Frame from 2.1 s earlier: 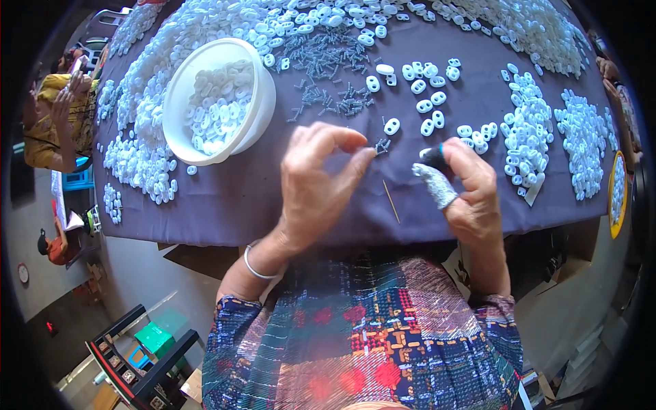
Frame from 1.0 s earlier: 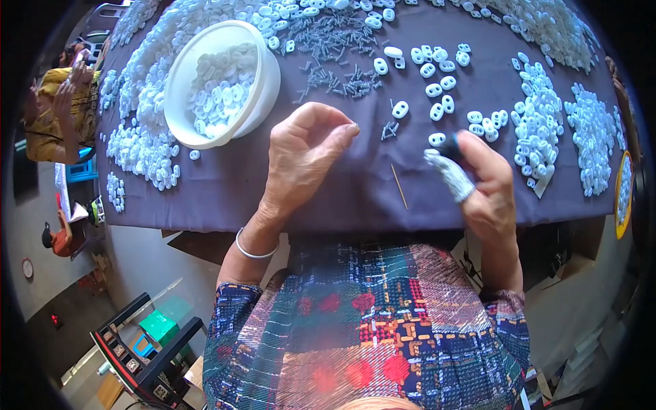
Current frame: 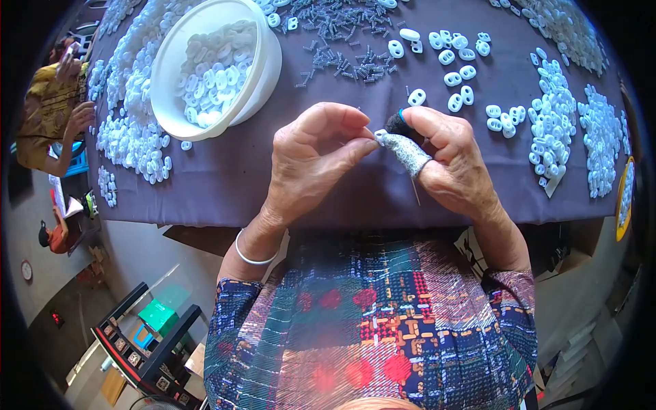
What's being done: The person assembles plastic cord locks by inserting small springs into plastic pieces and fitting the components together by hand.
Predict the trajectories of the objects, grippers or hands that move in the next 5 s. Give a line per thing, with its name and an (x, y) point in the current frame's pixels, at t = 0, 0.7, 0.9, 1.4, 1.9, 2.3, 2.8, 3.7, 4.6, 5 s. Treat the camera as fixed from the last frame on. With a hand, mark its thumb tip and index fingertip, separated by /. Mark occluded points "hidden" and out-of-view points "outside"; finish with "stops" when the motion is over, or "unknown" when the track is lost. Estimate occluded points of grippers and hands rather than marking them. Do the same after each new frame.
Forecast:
white oval cord lock shell: (416, 97) (416, 97) (416, 97) (416, 97) (416, 97) (416, 97) (416, 97) (429, 99) (352, 150) (356, 150)
small white cord lock plunger: (380, 134) (378, 138) (378, 140) (377, 130) (382, 129) (380, 130) (390, 123) (461, 87) (418, 114) (410, 125)
small metal spring: (373, 139) (371, 148) (372, 147) (370, 137) (373, 134) (375, 132) (378, 129) (447, 85) (405, 119) (398, 130)
left hand: (370, 145)/(363, 118) (368, 153)/(363, 115) (365, 151)/(360, 117) (364, 143)/(358, 107) (368, 139)/(363, 133) (375, 138)/(363, 137) (356, 125)/(363, 130) (423, 104)/(414, 94) (352, 156)/(345, 137) (356, 155)/(347, 140)
right hand: (395, 144)/(403, 128) (393, 148)/(394, 136) (393, 149)/(394, 135) (387, 143)/(385, 132) (390, 137)/(391, 133) (391, 140)/(387, 132) (397, 130)/(397, 131) (467, 103)/(458, 91) (420, 123)/(419, 119) (414, 141)/(413, 126)

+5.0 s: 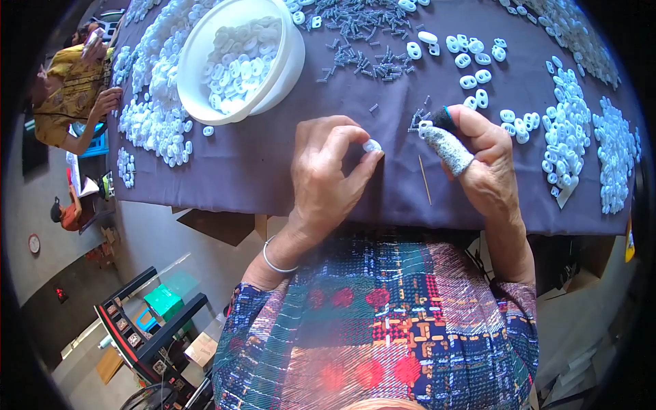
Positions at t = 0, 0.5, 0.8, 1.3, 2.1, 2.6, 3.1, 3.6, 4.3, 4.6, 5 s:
white oval cord lock shell: (372, 147) (379, 149) (382, 153) (384, 156) (386, 157) (386, 161) (384, 155) (389, 156) (390, 158) (387, 162) (386, 164)
small white cord lock plunger: (425, 125) (406, 144) (404, 145) (403, 148) (394, 152) (395, 157) (392, 151) (392, 159) hidden hidden hidden
small metal spring: (413, 129) (395, 150) (394, 150) (394, 154) hidden hidden hidden hidden hidden hidden hidden
left hand: (372, 153)/(364, 137) (372, 150)/(372, 133) (374, 153)/(374, 136) (379, 155)/(377, 141) (383, 159)/(380, 146) (385, 163)/(380, 150) (382, 158)/(376, 145) (378, 154)/(378, 149) (379, 153)/(380, 152) (380, 157)/(382, 161) (380, 160)/(382, 162)
right hand: (428, 140)/(428, 127) (414, 154)/(420, 146) (413, 154)/(419, 148) (411, 157)/(417, 151) (408, 165)/(412, 156) (405, 164)/(408, 161) (399, 163)/(403, 153) (389, 177)/(405, 154) (393, 173)/(402, 159) (393, 173)/(399, 159) (392, 175)/(400, 170)

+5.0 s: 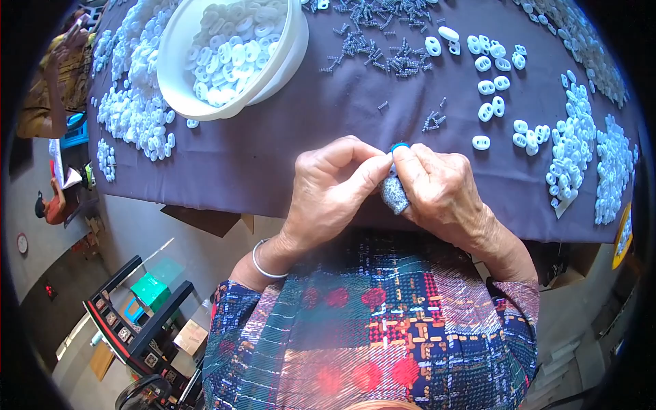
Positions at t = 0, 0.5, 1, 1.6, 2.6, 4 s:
white oval cord lock shell: (393, 166) (390, 167) (389, 167) (390, 164) (387, 149) hidden
left hand: (388, 163)/(389, 164) (385, 169)/(381, 170) (385, 171)/(381, 169) (385, 171)/(380, 169) (383, 153)/(385, 155) (378, 176)/(386, 169)
right hand: (397, 176)/(407, 173) (400, 183)/(404, 178) (398, 184)/(402, 175) (399, 182)/(402, 172) (394, 167)/(396, 154) (401, 222)/(384, 196)

